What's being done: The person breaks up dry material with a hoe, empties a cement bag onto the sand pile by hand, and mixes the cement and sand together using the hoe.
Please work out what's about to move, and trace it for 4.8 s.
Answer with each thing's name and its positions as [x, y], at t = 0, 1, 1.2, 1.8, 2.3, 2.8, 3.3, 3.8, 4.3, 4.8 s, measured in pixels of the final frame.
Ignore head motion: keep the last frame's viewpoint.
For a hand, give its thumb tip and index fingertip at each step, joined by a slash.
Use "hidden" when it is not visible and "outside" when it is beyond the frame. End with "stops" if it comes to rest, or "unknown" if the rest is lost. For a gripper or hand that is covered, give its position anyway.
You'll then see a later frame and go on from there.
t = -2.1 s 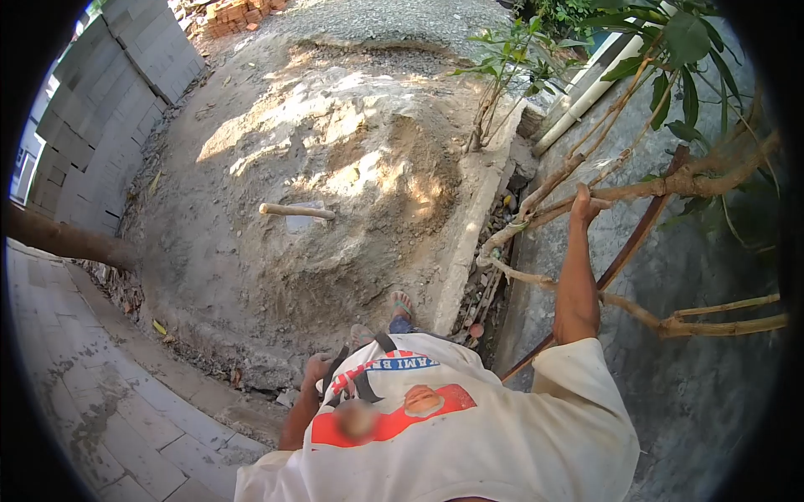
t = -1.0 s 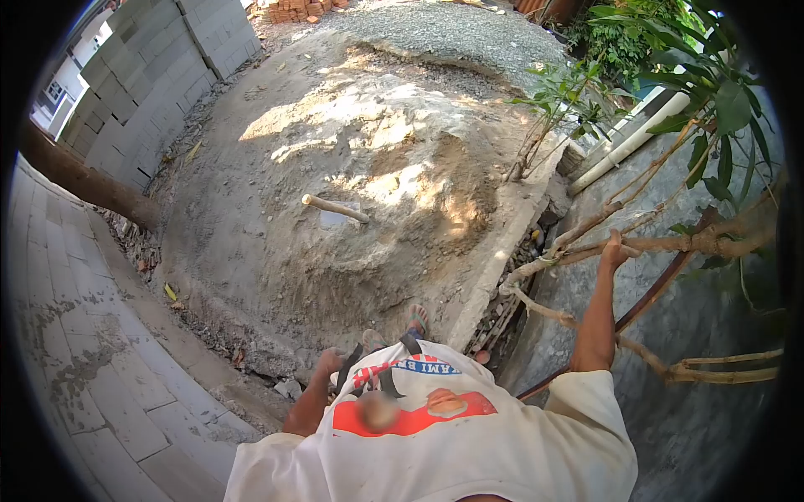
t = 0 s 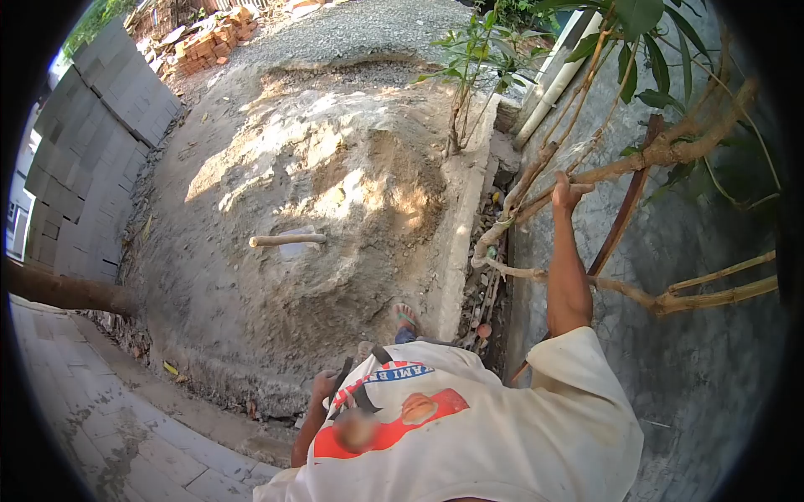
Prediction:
left hand: [339, 375]/[337, 373] [338, 378]/[335, 376] [342, 380]/[338, 378] [340, 380]/[339, 378] [322, 386]/[321, 382] [280, 310]/[271, 303] [338, 313]/[338, 310] [398, 268]/[397, 262] [334, 320]/[335, 316] [377, 305]/[378, 300]
right hand: [559, 167]/[591, 183] [558, 169]/[588, 177] [557, 169]/[588, 181] [557, 167]/[587, 180] [553, 170]/[592, 185] [556, 170]/[587, 184] [553, 180]/[585, 187] [466, 394]/[471, 399] [404, 467]/[400, 471] [391, 436]/[392, 432]

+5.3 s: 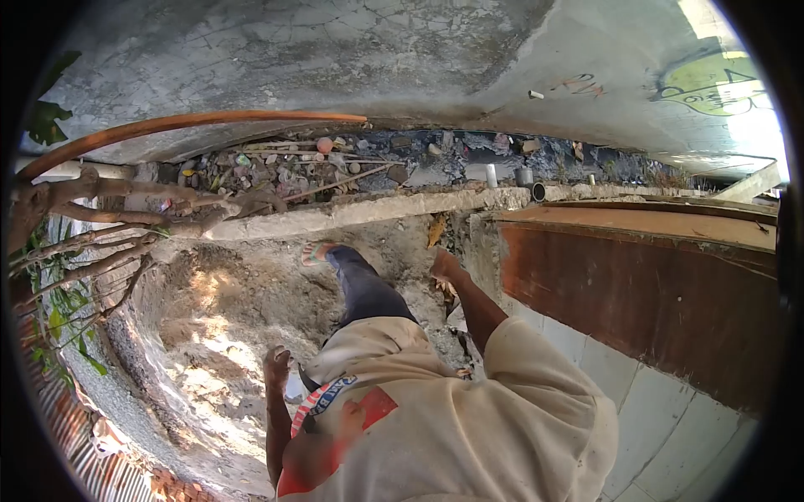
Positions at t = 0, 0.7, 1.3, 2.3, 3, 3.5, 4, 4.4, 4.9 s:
hoe with wooden handle: [294, 388] [294, 388] [294, 388] [271, 377] [195, 345] [167, 354] [150, 344] [174, 328] [214, 321]
left hand: [287, 353]/[284, 346] [300, 370]/[297, 366] [318, 423]/[318, 425] [260, 399]/[267, 400] [186, 424]/[195, 425] [202, 437]/[211, 437] [161, 381]/[168, 378] [173, 361]/[181, 358] [211, 345]/[221, 342]
right hand: [433, 272]/[433, 268] [399, 268]/[407, 254] [405, 260]/[402, 256] [190, 290]/[188, 285] [158, 385]/[166, 384] [141, 408]/[143, 407] [137, 392]/[137, 389] [157, 371]/[158, 367] [197, 360]/[197, 355]

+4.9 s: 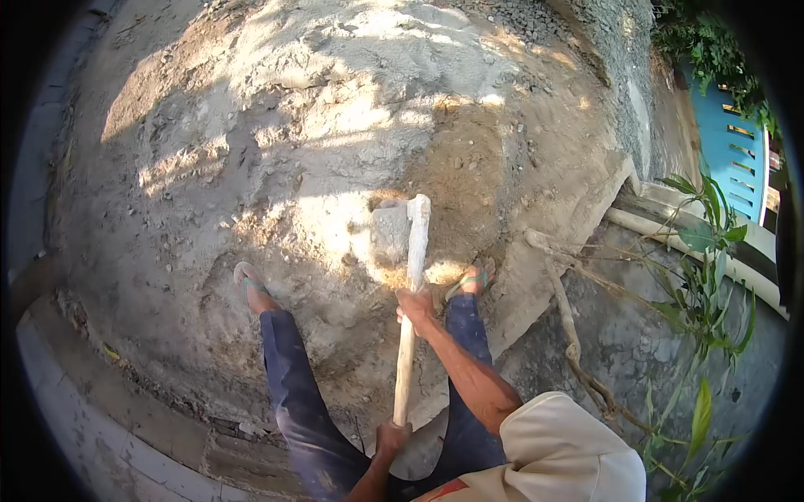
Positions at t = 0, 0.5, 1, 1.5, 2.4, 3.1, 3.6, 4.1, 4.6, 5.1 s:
hoe with wooden handle: [412, 301] [436, 113] [410, 189] [396, 322] [469, 154] [379, 314] [565, 207] [393, 271] [311, 211] [424, 111]
left hand: [412, 423]/[404, 425] [421, 271]/[410, 268] [425, 325]/[413, 320] [415, 445]/[405, 443] [440, 274]/[424, 267] [370, 451]/[358, 444] [470, 323]/[460, 308] [321, 371]/[311, 360] [251, 381]/[240, 375] [421, 221]/[411, 219]
right hand: [400, 291]/[406, 291] [421, 75]/[428, 80] [400, 153]/[405, 159] [382, 315]/[391, 310] [469, 112]/[469, 118] [367, 294]/[371, 298] [569, 170]/[570, 176] [406, 229]/[411, 236] [276, 211]/[281, 219] [411, 93]/[415, 105]

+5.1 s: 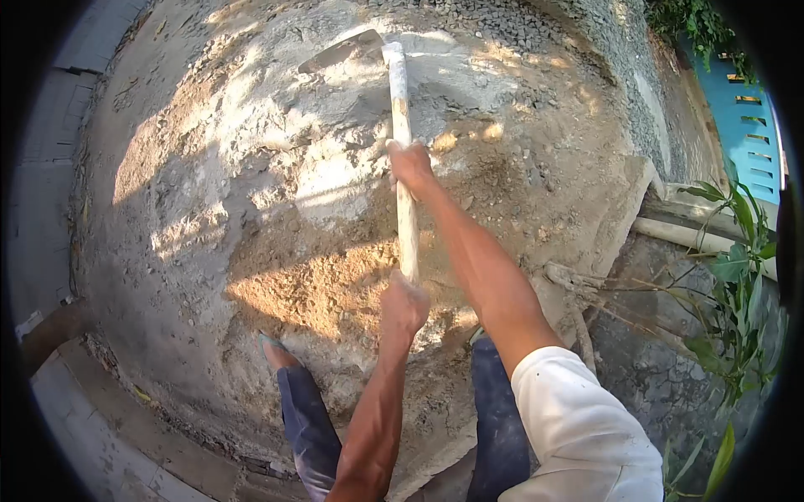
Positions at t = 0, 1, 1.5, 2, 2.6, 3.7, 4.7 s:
hoe with wooden handle: [403, 163] [517, 284] [519, 231] [405, 347] [445, 301] [274, 422] [533, 260]
left hand: [412, 287]/[403, 285] [454, 424]/[448, 412] [497, 344]/[486, 336] [363, 460]/[353, 448] [348, 433]/[338, 419] [213, 493]/[209, 484] [510, 365]/[498, 358]
right hand: [385, 145]/[394, 157] [495, 319]/[497, 322] [510, 210]/[509, 218] [401, 315]/[404, 321] [431, 275]/[437, 284] [284, 384]/[293, 394] [526, 231]/[525, 236]

